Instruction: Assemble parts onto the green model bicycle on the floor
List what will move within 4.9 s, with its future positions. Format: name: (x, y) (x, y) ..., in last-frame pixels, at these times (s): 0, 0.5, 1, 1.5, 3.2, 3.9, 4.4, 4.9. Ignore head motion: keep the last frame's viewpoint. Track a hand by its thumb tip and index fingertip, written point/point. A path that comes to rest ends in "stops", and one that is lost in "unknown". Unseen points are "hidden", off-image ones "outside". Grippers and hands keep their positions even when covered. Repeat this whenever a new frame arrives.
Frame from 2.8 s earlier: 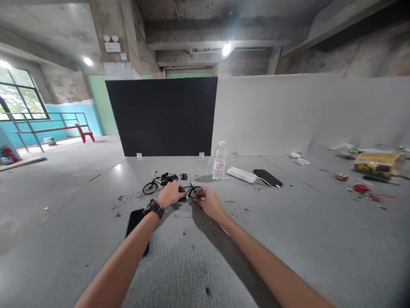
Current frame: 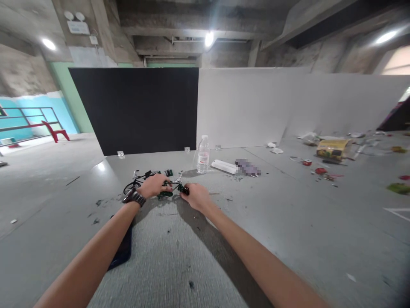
green model bicycle: (172, 187) (168, 190) (167, 190) (163, 191) (162, 197) (165, 200) (164, 189) (176, 184)
left hand: (173, 189)/(171, 187) (160, 185)/(159, 185) (172, 199)/(174, 203) (174, 194)/(171, 205) (170, 206)/(170, 205) (169, 208)/(171, 205) (168, 209)/(171, 204) (175, 210)/(178, 192)
right hand: (181, 193)/(184, 193) (179, 196)/(183, 198) (176, 198)/(181, 201) (170, 203)/(171, 201) (177, 198)/(175, 198) (178, 201)/(176, 197) (175, 205)/(171, 198) (178, 198)/(175, 195)

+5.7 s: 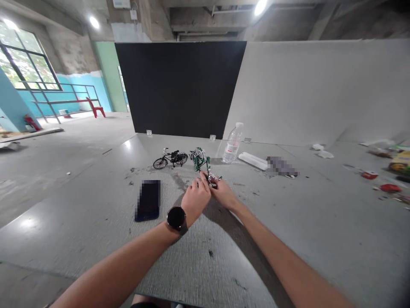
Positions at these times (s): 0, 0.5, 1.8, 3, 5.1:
green model bicycle: (203, 166) (202, 170) (198, 181) (194, 181) (194, 180)
left hand: (201, 187)/(204, 174) (201, 189)/(201, 176) (195, 189)/(198, 187) (193, 190)/(194, 190) (195, 190)/(195, 191)
right hand: (203, 184)/(198, 172) (202, 186)/(197, 175) (206, 192)/(195, 183) (204, 187)/(199, 185) (201, 189)/(198, 188)

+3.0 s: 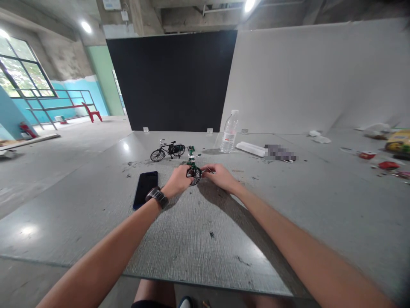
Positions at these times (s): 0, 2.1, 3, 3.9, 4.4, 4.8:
left hand: (192, 178)/(193, 177) (194, 177)/(194, 177) (193, 178)/(192, 179) (197, 176)/(196, 170) stops
right hand: (203, 174)/(198, 173) (200, 176)/(197, 175) (200, 176)/(197, 174) (202, 172)/(207, 177) (198, 172)/(199, 177) (199, 172)/(200, 177)

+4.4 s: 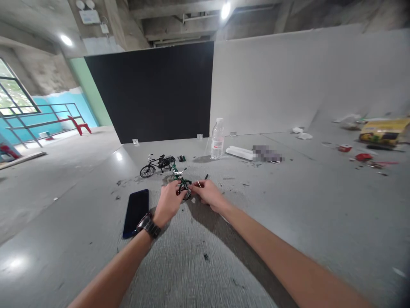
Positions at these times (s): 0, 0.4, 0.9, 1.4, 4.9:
left hand: (186, 190)/(183, 182) (186, 191)/(185, 184) (186, 191)/(185, 185) (190, 191)/(188, 194) (176, 165)/(173, 169)

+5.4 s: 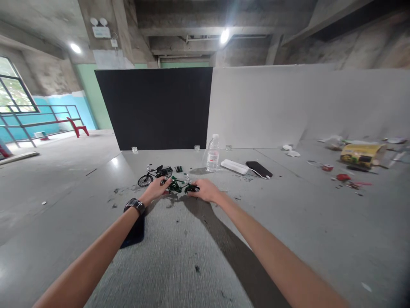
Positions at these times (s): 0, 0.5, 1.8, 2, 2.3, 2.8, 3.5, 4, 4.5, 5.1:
green model bicycle: (180, 186) (181, 185) (181, 185) (182, 185) (182, 185) (187, 186) (182, 193) (180, 199) (181, 204) (178, 205)
left hand: (173, 179)/(170, 182) (171, 178)/(171, 176) (169, 178)/(172, 176) (170, 179)/(173, 179) (170, 180)/(174, 180) (187, 191)/(183, 170) (184, 192)/(181, 191) (184, 195)/(178, 198) (177, 197)/(181, 203) (181, 198)/(184, 202)
right hand: (187, 195)/(190, 194) (188, 193)/(192, 192) (190, 190)/(192, 188) (192, 190)/(193, 190) (193, 191)/(193, 186) (195, 191)/(196, 189) (195, 192)/(197, 191) (191, 184)/(187, 189) (193, 195)/(189, 200) (192, 193)/(189, 201)

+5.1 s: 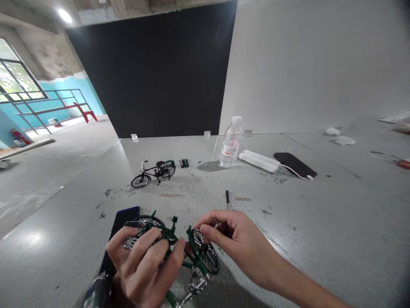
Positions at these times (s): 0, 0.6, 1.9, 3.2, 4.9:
green model bicycle: (174, 248) (176, 252) (180, 259) (178, 231) (184, 186)
left hand: (178, 236)/(184, 244) (182, 240)/(187, 247) (185, 250)/(190, 254) (178, 226)/(176, 227) unknown
right hand: (199, 225)/(194, 233) (200, 228)/(201, 240) (203, 240)/(208, 254) (200, 247)/(186, 227) (204, 192)/(205, 191)

